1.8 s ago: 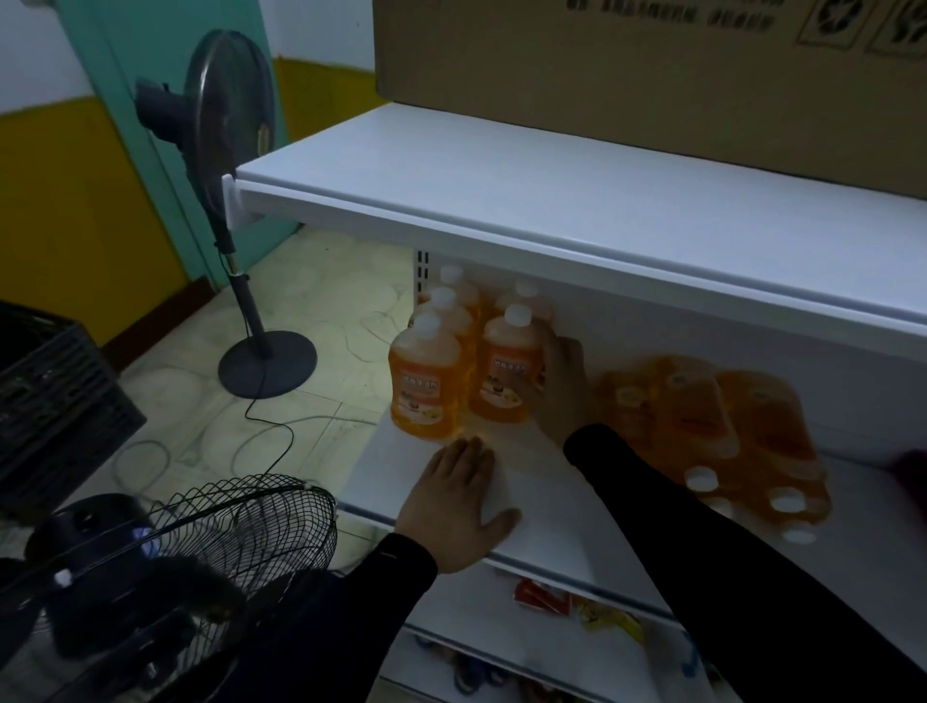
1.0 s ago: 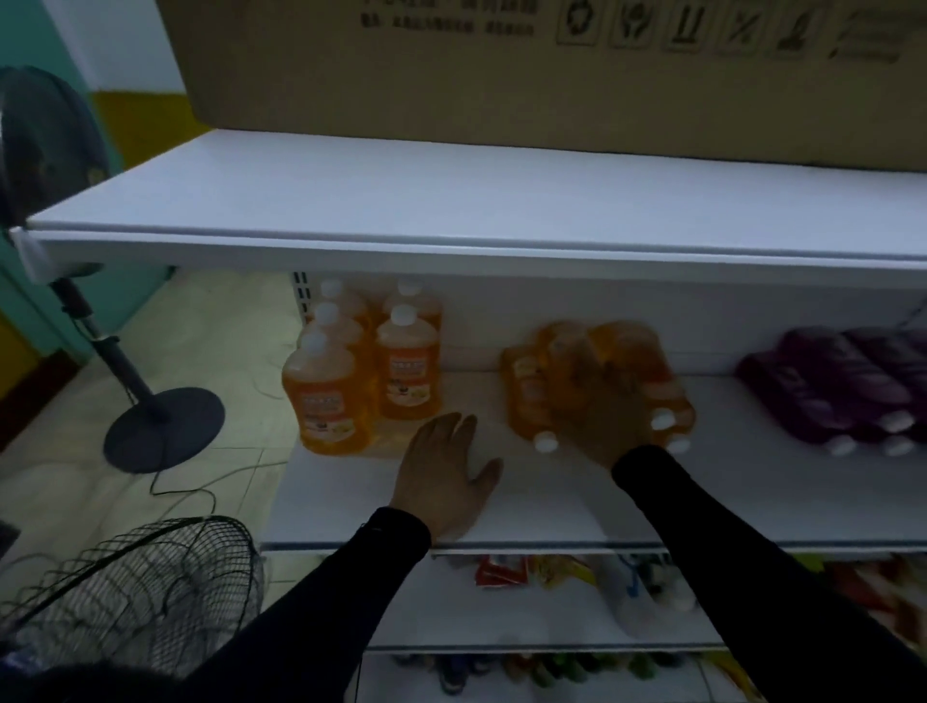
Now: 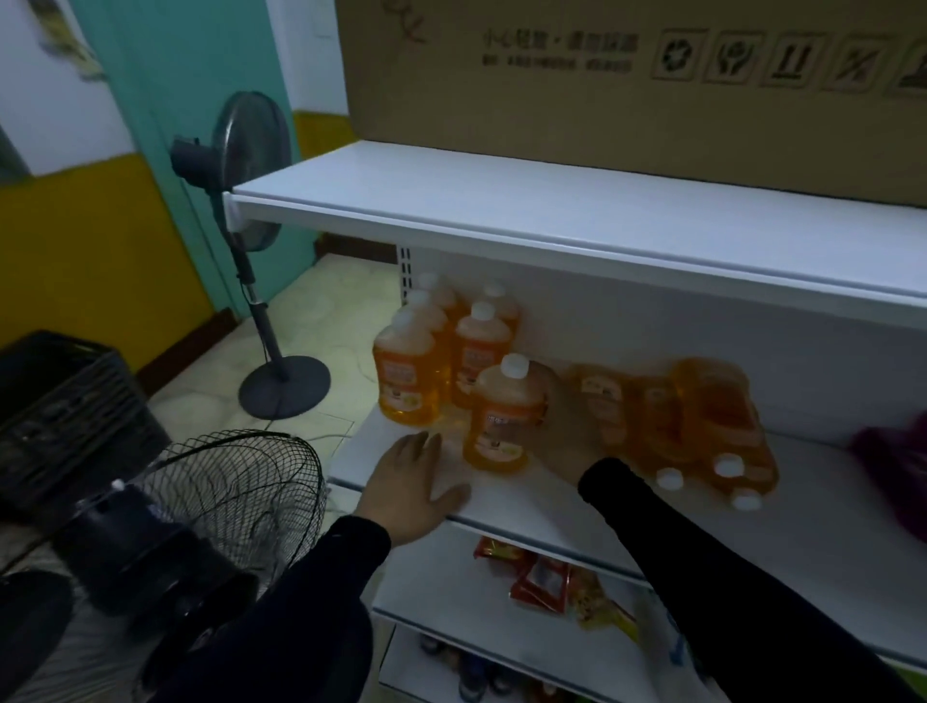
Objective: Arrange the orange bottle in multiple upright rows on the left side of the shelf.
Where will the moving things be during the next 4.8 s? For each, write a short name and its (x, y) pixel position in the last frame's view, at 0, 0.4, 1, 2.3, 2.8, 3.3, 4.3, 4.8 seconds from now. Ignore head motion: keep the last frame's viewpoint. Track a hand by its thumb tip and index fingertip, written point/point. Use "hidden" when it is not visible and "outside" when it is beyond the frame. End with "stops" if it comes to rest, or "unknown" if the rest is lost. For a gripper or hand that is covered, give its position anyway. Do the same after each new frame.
orange bottle with white cap: (504, 416) (471, 389) stops
orange bottle with white cap: (603, 403) (603, 403) (603, 403) (583, 403) (551, 347) (571, 367) (554, 349) (532, 325)
left hand: (467, 482)/(434, 430) (448, 491)/(424, 438) (449, 490)/(424, 439) (564, 477)/(544, 426) (560, 497)/(532, 436) stops
right hand: (483, 427)/(508, 362) (458, 395)/(494, 335) (484, 387)/(524, 337) (574, 414)/(592, 348) (550, 360)/(566, 313) (563, 364)/(585, 322) (548, 381)/(574, 325) (533, 359)/(565, 311)

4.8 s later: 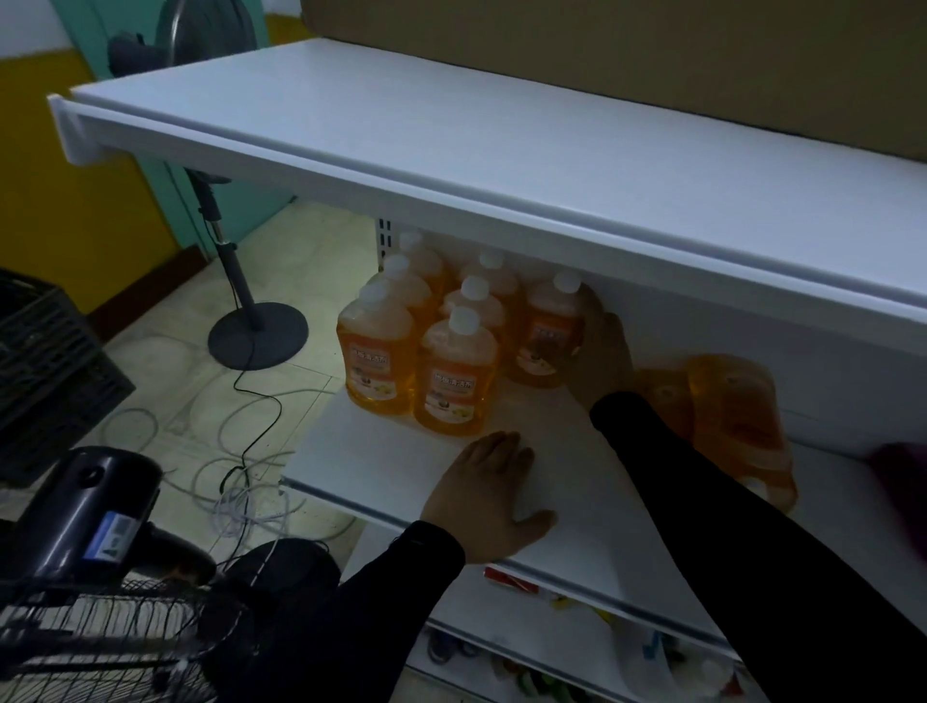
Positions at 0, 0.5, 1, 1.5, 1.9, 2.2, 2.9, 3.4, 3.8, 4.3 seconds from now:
orange bottle with white cap: (550, 332) (562, 296) stops
orange bottle with white cap: (740, 417) (728, 405) (749, 437) (604, 453) (581, 407) (552, 373) (560, 352) stops
orange bottle with white cap: (665, 401) (665, 401) (665, 401) (665, 401) (665, 401) (665, 401) (665, 401) (652, 462) (612, 486) (547, 428)
left hand: (552, 510)/(525, 439) (550, 511)/(523, 441) (658, 509)/(635, 407) (608, 463)/(598, 425) (537, 517)/(512, 442) (540, 521)/(514, 442) (539, 519)/(513, 440) (538, 518)/(512, 443) (597, 506)/(589, 447) (500, 518)/(479, 454)
right hand: (534, 347)/(576, 291) (680, 414)/(743, 379) (738, 426)/(769, 403) (610, 410)/(619, 378) (572, 413)/(608, 343) (545, 378)/(587, 317) (562, 383)/(614, 326) (613, 496)/(653, 447) (597, 476)/(630, 440) (531, 433)/(571, 358)

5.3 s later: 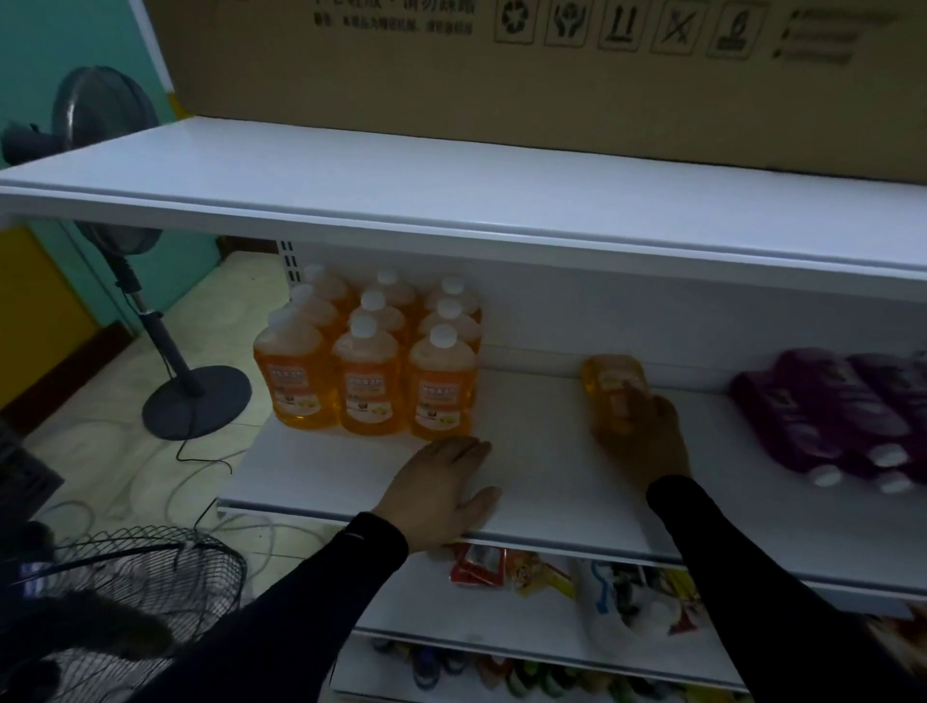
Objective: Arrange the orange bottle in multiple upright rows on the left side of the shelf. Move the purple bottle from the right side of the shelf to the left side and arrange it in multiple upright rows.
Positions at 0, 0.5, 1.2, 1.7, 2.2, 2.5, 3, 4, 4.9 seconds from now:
orange bottle with white cap: (616, 394) (565, 459) (433, 433) (432, 420) stops
purple bottle with white cap: (840, 403) (840, 403) (840, 403) (840, 403) (840, 403) (840, 403) (850, 402) (740, 423) (703, 415)
left hand: (496, 485)/(487, 434) (558, 489)/(541, 434) (380, 508)/(350, 451) (379, 510)/(350, 450) (436, 538)/(431, 481) (577, 522)/(569, 455) (786, 462)/(749, 405) (770, 465)/(755, 433) (706, 449)/(689, 392)
right hand: (595, 427)/(620, 394) (567, 436)/(555, 414) (430, 442)/(455, 371) (429, 434)/(454, 361) (524, 453)/(565, 390) (715, 499)/(767, 449) (837, 437)/(888, 395) (765, 418)/(774, 369) (717, 411)/(705, 342)

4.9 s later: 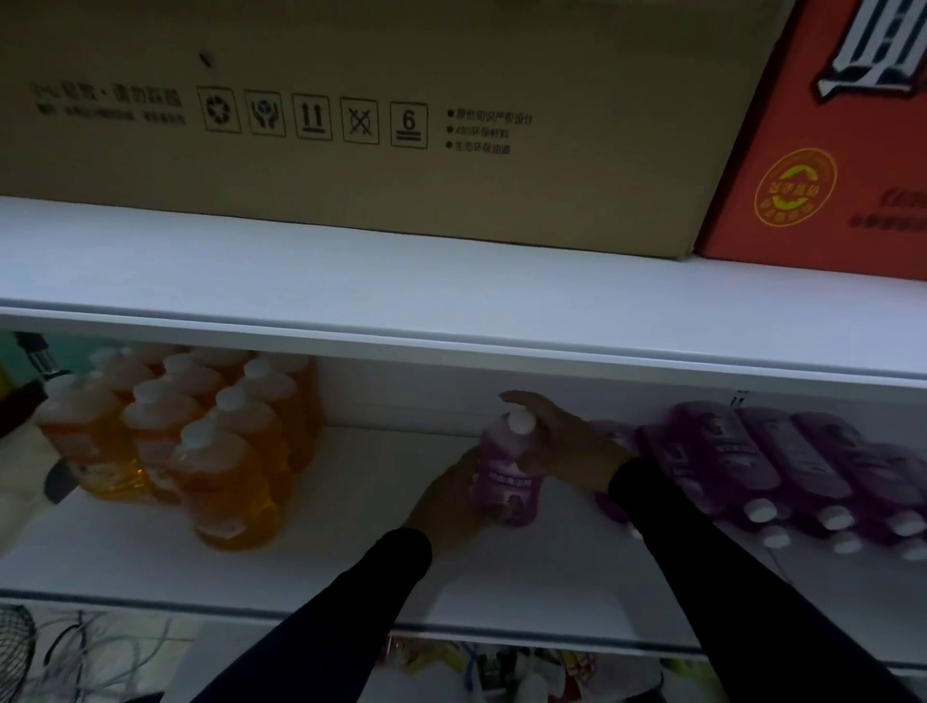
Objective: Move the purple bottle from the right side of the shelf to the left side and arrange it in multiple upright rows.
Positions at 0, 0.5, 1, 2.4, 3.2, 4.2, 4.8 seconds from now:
purple bottle with white cap: (508, 470) (509, 430) (500, 417) (503, 381) stops
purple bottle with white cap: (616, 449) (616, 449) (616, 449) (569, 489) (506, 441) (516, 424) (516, 424)
purple bottle with white cap: (724, 457) (724, 457) (724, 457) (724, 457) (724, 457) (722, 452) (700, 500)
left hand: (510, 505)/(499, 446) (459, 530)/(437, 477) (457, 532)/(435, 479) (564, 525)/(554, 473) (469, 546)/(433, 490) (555, 539)/(533, 486) (674, 528)/(662, 437)
right hand: (514, 465)/(503, 396) (505, 446)/(526, 395) (495, 430)/(522, 387) (586, 495)/(581, 423) (504, 460)/(519, 429) (699, 472)/(757, 451) (741, 551)/(708, 467)

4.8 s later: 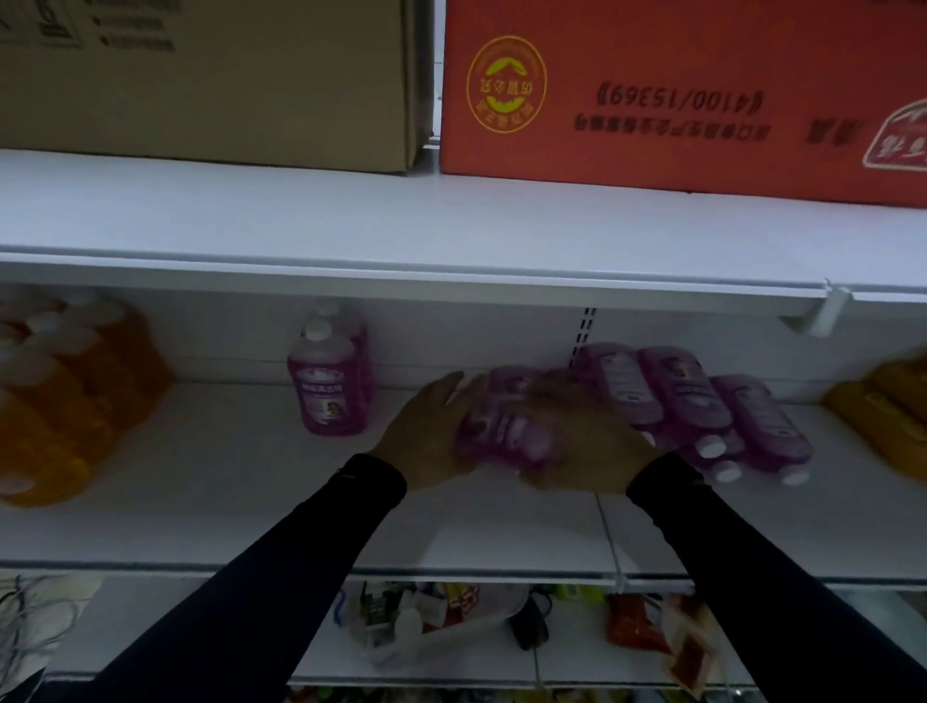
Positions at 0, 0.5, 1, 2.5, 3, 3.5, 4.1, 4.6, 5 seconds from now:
purple bottle with white cap: (510, 433) (415, 421) (407, 428) (318, 411) stops
purple bottle with white cap: (513, 384) (513, 384) (513, 384) (513, 384) (513, 384) (467, 463) (465, 446) (427, 423) (397, 371)
left hand: (480, 462)/(477, 373) (431, 477)/(389, 432) (345, 484)/(316, 436) (297, 506)/(271, 445) (314, 511)/(305, 461) (440, 481)/(437, 427) (478, 487)/(458, 436) (432, 498)/(401, 444) (426, 510)/(396, 448)
right hand: (527, 478)/(505, 400) (402, 468)/(416, 400) (394, 464)/(425, 375) (306, 444)/(354, 376) (431, 418)/(478, 380) (483, 509)/(482, 440) (481, 443)/(473, 356) (445, 436)/(462, 377) (415, 405)/(447, 336)

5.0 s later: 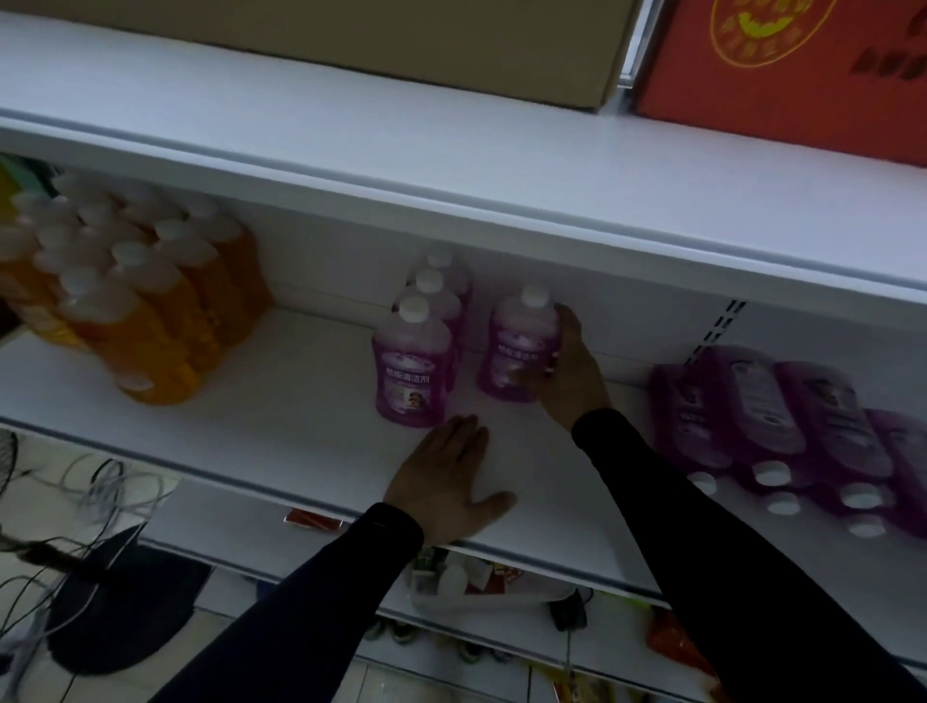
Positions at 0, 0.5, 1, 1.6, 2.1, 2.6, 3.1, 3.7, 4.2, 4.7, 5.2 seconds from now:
purple bottle with white cap: (520, 345) (504, 323) (509, 305) stops
purple bottle with white cap: (753, 410) (753, 410) (753, 410) (730, 422) (585, 465) (526, 411) (499, 354) (495, 345) stops
purple bottle with white cap: (685, 425) (685, 425) (685, 425) (685, 425) (685, 425) (685, 425) (685, 425) (685, 425) (644, 454) (669, 462) (554, 447)
left hand: (509, 491)/(482, 418) (509, 490)/(481, 417) (507, 490)/(479, 418) (579, 482)/(577, 403) (579, 501)/(568, 459) (482, 502)/(464, 434) (477, 509)/(464, 437) (477, 505)/(463, 436) (578, 478)/(572, 410) (617, 483)/(617, 414) (520, 482)/(504, 442)
right hand: (510, 379)/(556, 311) (497, 354)/(540, 292) (650, 368)/(681, 345) (719, 451)/(741, 434) (579, 450)/(591, 400) (520, 444)/(549, 396) (497, 384)/(532, 330) (582, 385)/(624, 358) (649, 510)/(654, 449) (672, 484)/(661, 394) (543, 474)/(554, 416)

